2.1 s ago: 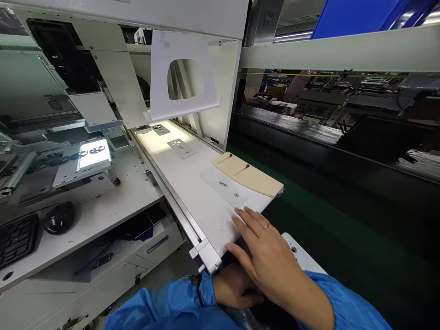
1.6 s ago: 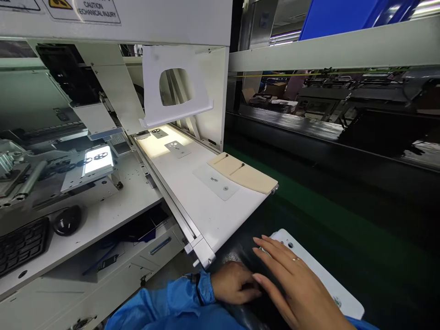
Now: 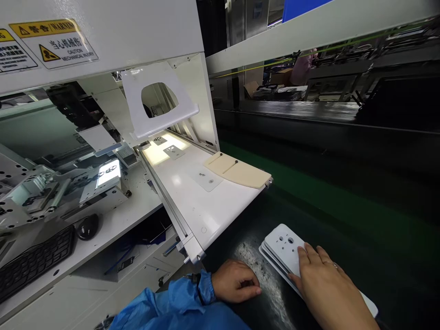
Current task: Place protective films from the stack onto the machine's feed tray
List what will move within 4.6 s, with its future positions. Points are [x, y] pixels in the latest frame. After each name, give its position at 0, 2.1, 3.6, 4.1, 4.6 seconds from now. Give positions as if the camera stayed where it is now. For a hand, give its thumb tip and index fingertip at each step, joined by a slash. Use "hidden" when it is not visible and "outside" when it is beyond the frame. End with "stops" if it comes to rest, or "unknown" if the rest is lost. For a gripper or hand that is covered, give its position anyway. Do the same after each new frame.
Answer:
clear phone-shaped protective film: [308, 265] hidden hidden hidden [208, 197]
left hand: [262, 295]/[257, 290] [261, 295]/[257, 290] [262, 295]/[257, 291] [261, 296]/[258, 291] [258, 295]/[268, 281]

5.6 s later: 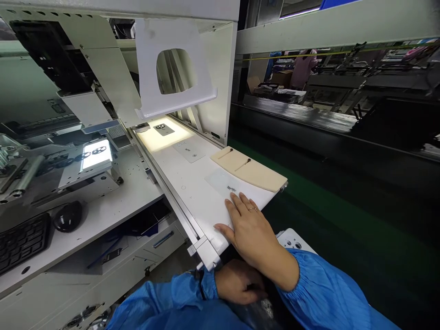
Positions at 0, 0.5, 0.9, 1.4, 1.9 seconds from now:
right hand: [213, 222]/[225, 199] [212, 219]/[225, 196] [237, 249]/[239, 221] [318, 291]/[312, 264] [309, 287]/[306, 265]

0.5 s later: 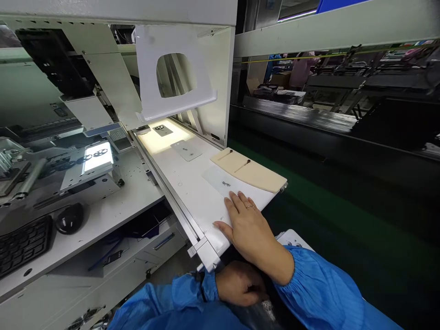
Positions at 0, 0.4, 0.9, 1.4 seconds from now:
right hand: [212, 220]/[225, 197] [237, 250]/[239, 222] [319, 292]/[313, 265] [310, 288]/[307, 267]

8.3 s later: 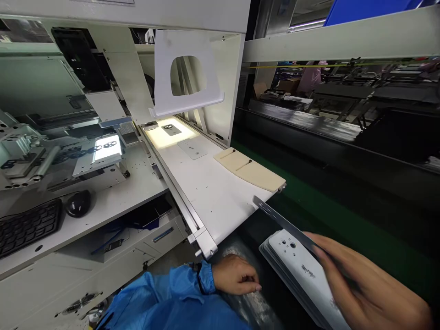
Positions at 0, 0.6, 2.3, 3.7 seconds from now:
clear phone-shaped protective film: hidden [225, 185] [221, 172] [221, 172]
clear phone-shaped protective film: [305, 270] [305, 270] [305, 270] [314, 269]

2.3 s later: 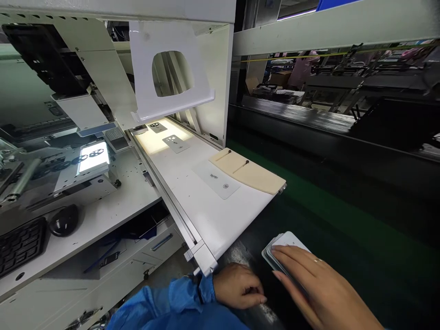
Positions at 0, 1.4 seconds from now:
clear phone-shaped protective film: [299, 252] [329, 280]
right hand: [281, 272]/[271, 252] [347, 294]/[343, 288]

